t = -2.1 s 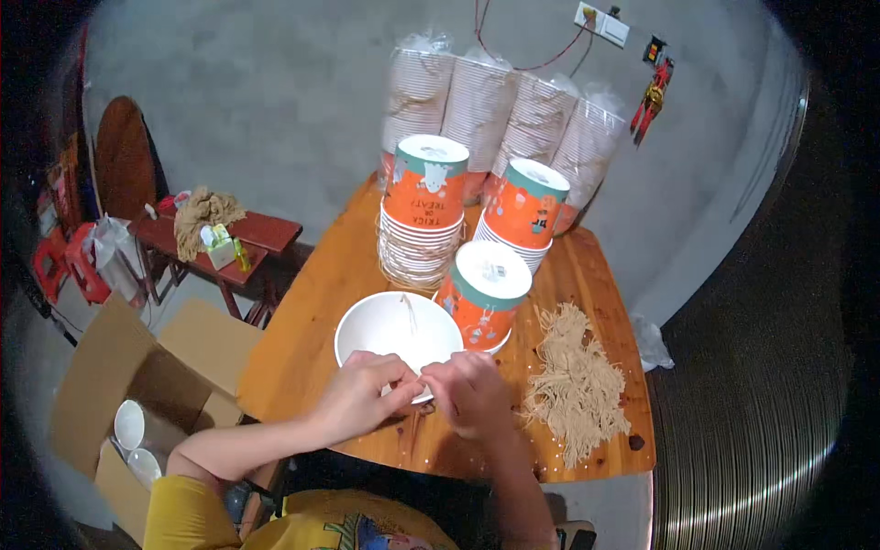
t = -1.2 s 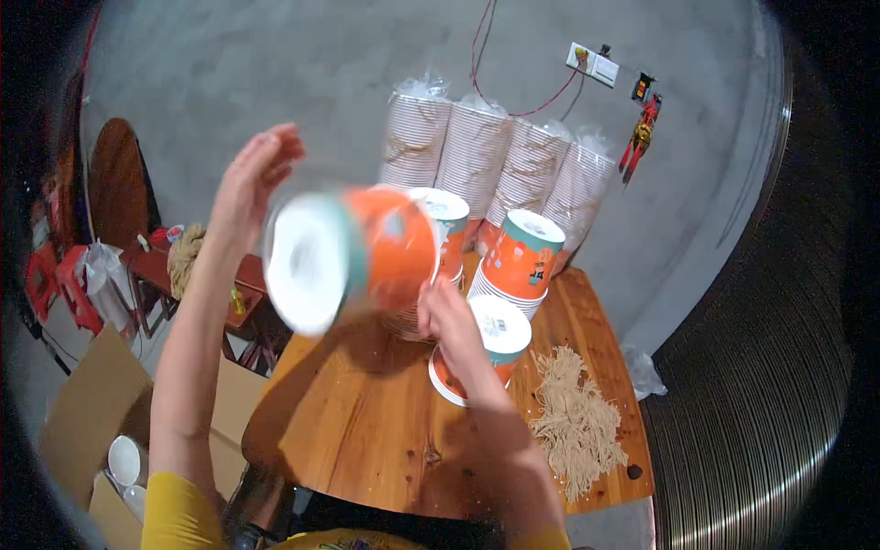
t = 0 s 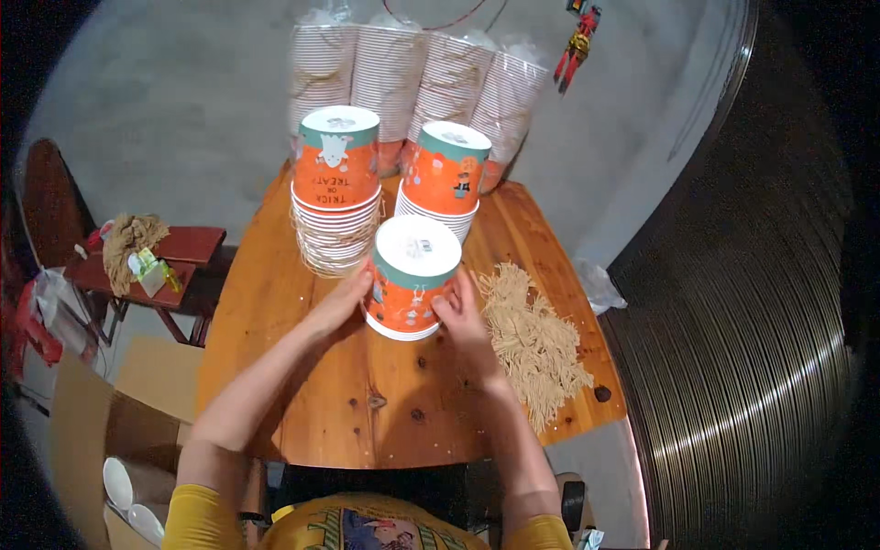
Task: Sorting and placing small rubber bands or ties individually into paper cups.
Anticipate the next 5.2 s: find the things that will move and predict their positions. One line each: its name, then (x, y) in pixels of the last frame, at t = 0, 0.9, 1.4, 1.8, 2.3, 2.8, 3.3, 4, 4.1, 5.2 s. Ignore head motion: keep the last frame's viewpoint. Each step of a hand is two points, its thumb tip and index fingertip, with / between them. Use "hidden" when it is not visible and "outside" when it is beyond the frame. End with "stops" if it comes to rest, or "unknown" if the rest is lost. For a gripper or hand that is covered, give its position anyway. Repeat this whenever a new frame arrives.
orange Halloween paper bucket: (411, 275) (421, 262) (438, 249) (453, 242) (285, 340) (315, 382) (302, 308) (291, 292) stops
orange Halloween paper bucket: hidden hidden (403, 319) (366, 283) (318, 233) (332, 296) (422, 314) (385, 361) stops
left hand: (370, 273)/(373, 252) (372, 243)/(368, 234) (383, 236)/(381, 214) (363, 226)/(353, 190) (195, 266)/(229, 268) (287, 349)/(266, 327) (282, 350)/(255, 328) (250, 324)/(249, 298) (270, 346)/(266, 316) (432, 463)/(436, 468)
right hand: (436, 298)/(457, 269) (446, 288)/(472, 258) (454, 286)/(496, 241) (445, 322)/(525, 248) (350, 404)/(336, 376) (374, 323)/(396, 291) (480, 369)/(485, 355) (462, 391)/(465, 375) (498, 373)/(500, 365) (470, 412)/(474, 414)

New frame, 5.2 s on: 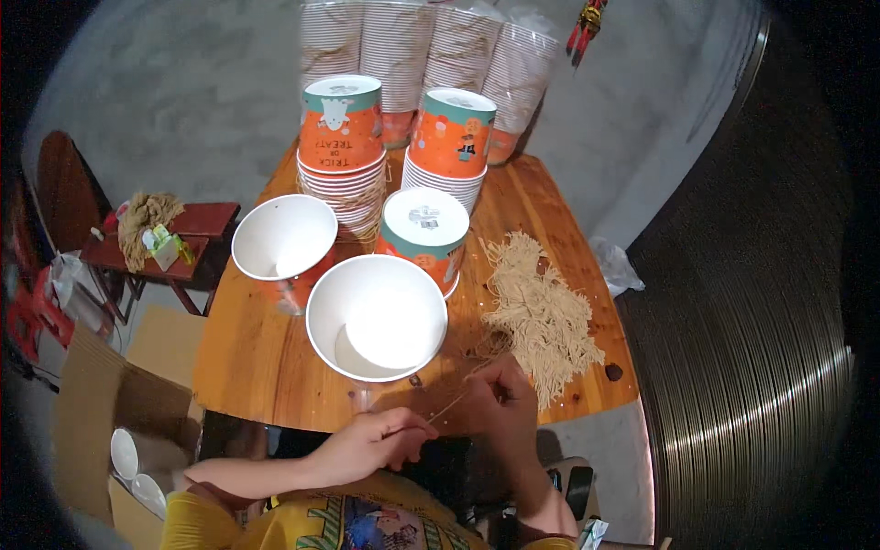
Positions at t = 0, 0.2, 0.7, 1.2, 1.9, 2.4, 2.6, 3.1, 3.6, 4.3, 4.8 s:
piece of jute twine: (447, 408) (437, 403) (436, 380) (435, 358) (405, 367) (415, 353) (419, 353) (419, 334) (433, 333) (445, 332) (432, 348)
left hand: (421, 433)/(426, 438) (409, 423)/(396, 422) (402, 420)/(413, 406) (418, 375)/(410, 342) (398, 378)/(409, 347) (407, 350)/(399, 349) (400, 323)/(392, 322) (422, 349)/(426, 333) (433, 328)/(431, 329) (438, 331)/(438, 336) (442, 341)/(443, 335)
right hand: (467, 381)/(472, 383) (473, 382)/(480, 377) (421, 412)/(426, 401) (437, 365)/(442, 368) (416, 360)/(428, 355) (416, 359)/(424, 358) (435, 350)/(439, 345) (426, 335)/(424, 332) (441, 336)/(444, 332) (450, 343)/(457, 338) (435, 353)/(443, 352)

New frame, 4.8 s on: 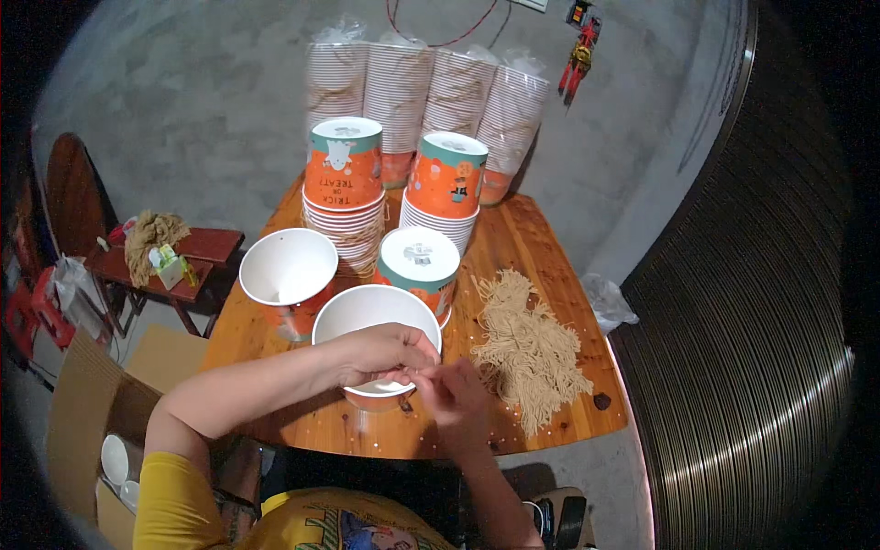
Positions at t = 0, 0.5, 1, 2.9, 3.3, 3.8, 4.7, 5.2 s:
piece of jute twine: (422, 374) (427, 363) (423, 364) (428, 361) (427, 356) (432, 367) stops
left hand: (431, 367)/(433, 363) (420, 374)/(430, 349) (417, 370)/(414, 362) (427, 367)/(424, 324) (426, 367)/(421, 328) (424, 367)/(422, 331) (419, 366)/(417, 361) (419, 364)/(417, 359)
right hand: (424, 378)/(432, 377) (433, 371)/(438, 368) (428, 369)/(437, 370) (439, 368)/(444, 361) (434, 363)/(442, 359) (442, 362)/(440, 364) (441, 373)/(444, 370) (433, 379)/(443, 366)

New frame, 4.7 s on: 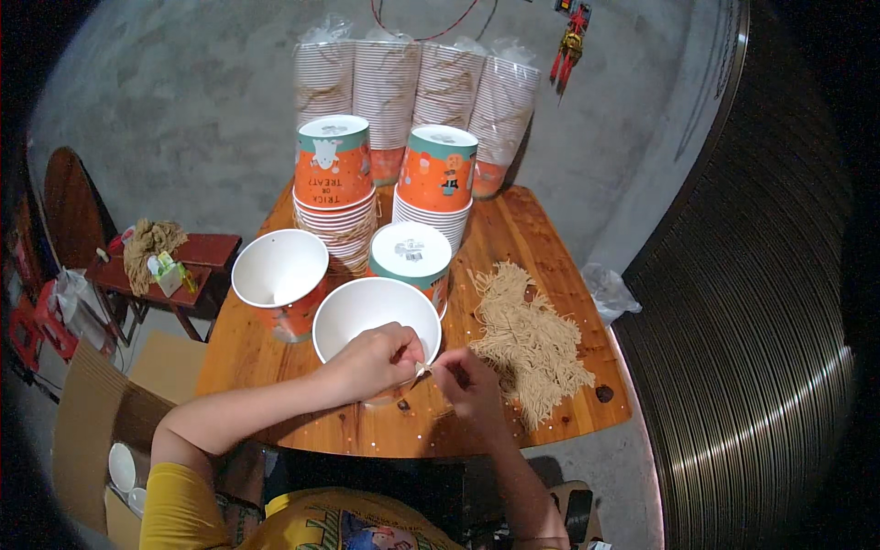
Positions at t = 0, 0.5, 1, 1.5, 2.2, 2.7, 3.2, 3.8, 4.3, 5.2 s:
piece of jute twine: (428, 367) (431, 371) (422, 374) (394, 370) (376, 355) (383, 352) (391, 340) (429, 341) (428, 360) (434, 365)
left hand: (413, 365)/(411, 360) (412, 362)/(411, 357) (407, 357)/(403, 350) (363, 392)/(358, 382) (360, 365)/(353, 369) (359, 399)/(353, 379) (332, 377)/(340, 368) (336, 342)/(350, 328) (431, 367)/(424, 371) (421, 398)/(406, 371)
right hand: (436, 371)/(439, 368) (428, 377)/(437, 364) (433, 383)/(438, 376) (403, 357)/(403, 348) (384, 353)/(395, 352) (396, 344)/(406, 345) (425, 326)/(417, 324) (501, 359)/(504, 355) (463, 358)/(468, 355) (479, 339)/(478, 346)

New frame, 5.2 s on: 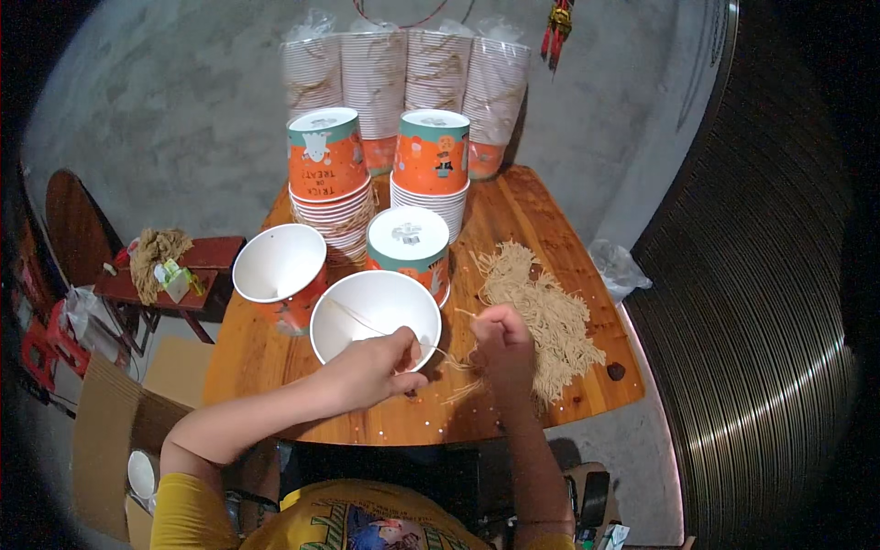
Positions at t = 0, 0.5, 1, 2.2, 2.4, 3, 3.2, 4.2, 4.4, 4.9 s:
orange Halloween paper bucket: (375, 329) (375, 340) (374, 334) (376, 338) (376, 338) (378, 341) (377, 342) (364, 352) (367, 352) (348, 340)
piece of jute twine: (435, 348) (397, 328) (403, 296) (426, 294) (427, 296) (425, 308) (425, 308) (403, 309) (418, 327) (417, 322)
left hand: (423, 383)/(408, 356) (355, 341)/(366, 324) (359, 358)/(379, 336) (385, 367)/(408, 331) (386, 368)/(409, 335) (396, 360)/(388, 355) (396, 362)/(391, 354) (407, 346)/(402, 348) (399, 335)/(391, 342) (413, 355)/(417, 347)
right hand: (478, 319)/(478, 326) (413, 344)/(413, 340) (398, 358)/(400, 352) (421, 367)/(423, 362) (422, 373)/(425, 369) (405, 371)/(411, 364) (414, 363)/(416, 353) (426, 366)/(432, 355) (440, 354)/(441, 344) (419, 358)/(422, 360)

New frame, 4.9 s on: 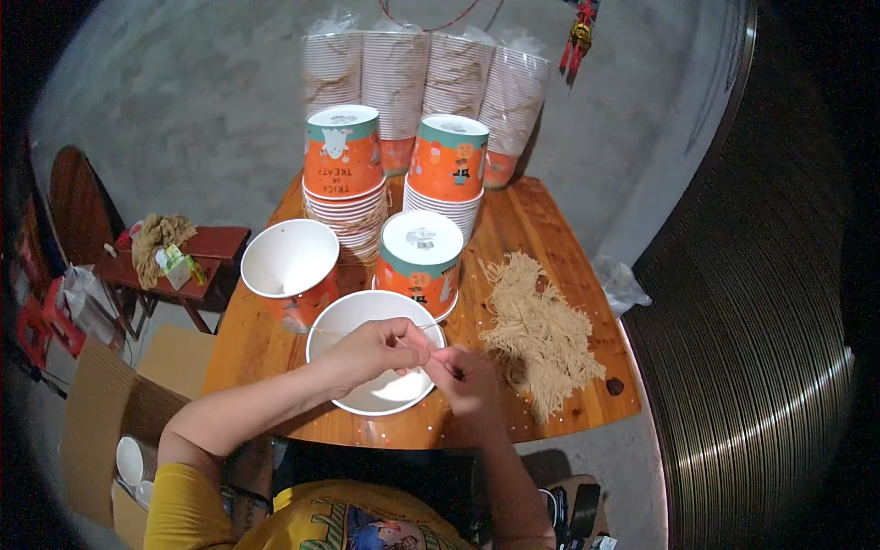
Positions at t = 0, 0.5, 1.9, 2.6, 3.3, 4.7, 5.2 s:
orange Halloween paper bucket: (375, 353) (375, 353) (375, 353) (375, 353) (375, 353) (368, 333) (368, 336)
piece of jute twine: (429, 327) (433, 346) (435, 359) (431, 342) (438, 353) (423, 335) (426, 353)
left hand: (424, 360)/(427, 352) (417, 350)/(422, 350) (423, 366)/(430, 353) (431, 353)/(432, 355) (428, 350)/(430, 355) (426, 366)/(432, 335) (420, 358)/(416, 347)
right hand: (428, 363)/(431, 366) (427, 363)/(431, 364) (448, 357)/(446, 347) (431, 347)/(433, 336) (446, 358)/(450, 353) (435, 360)/(443, 355) (431, 360)/(438, 352)

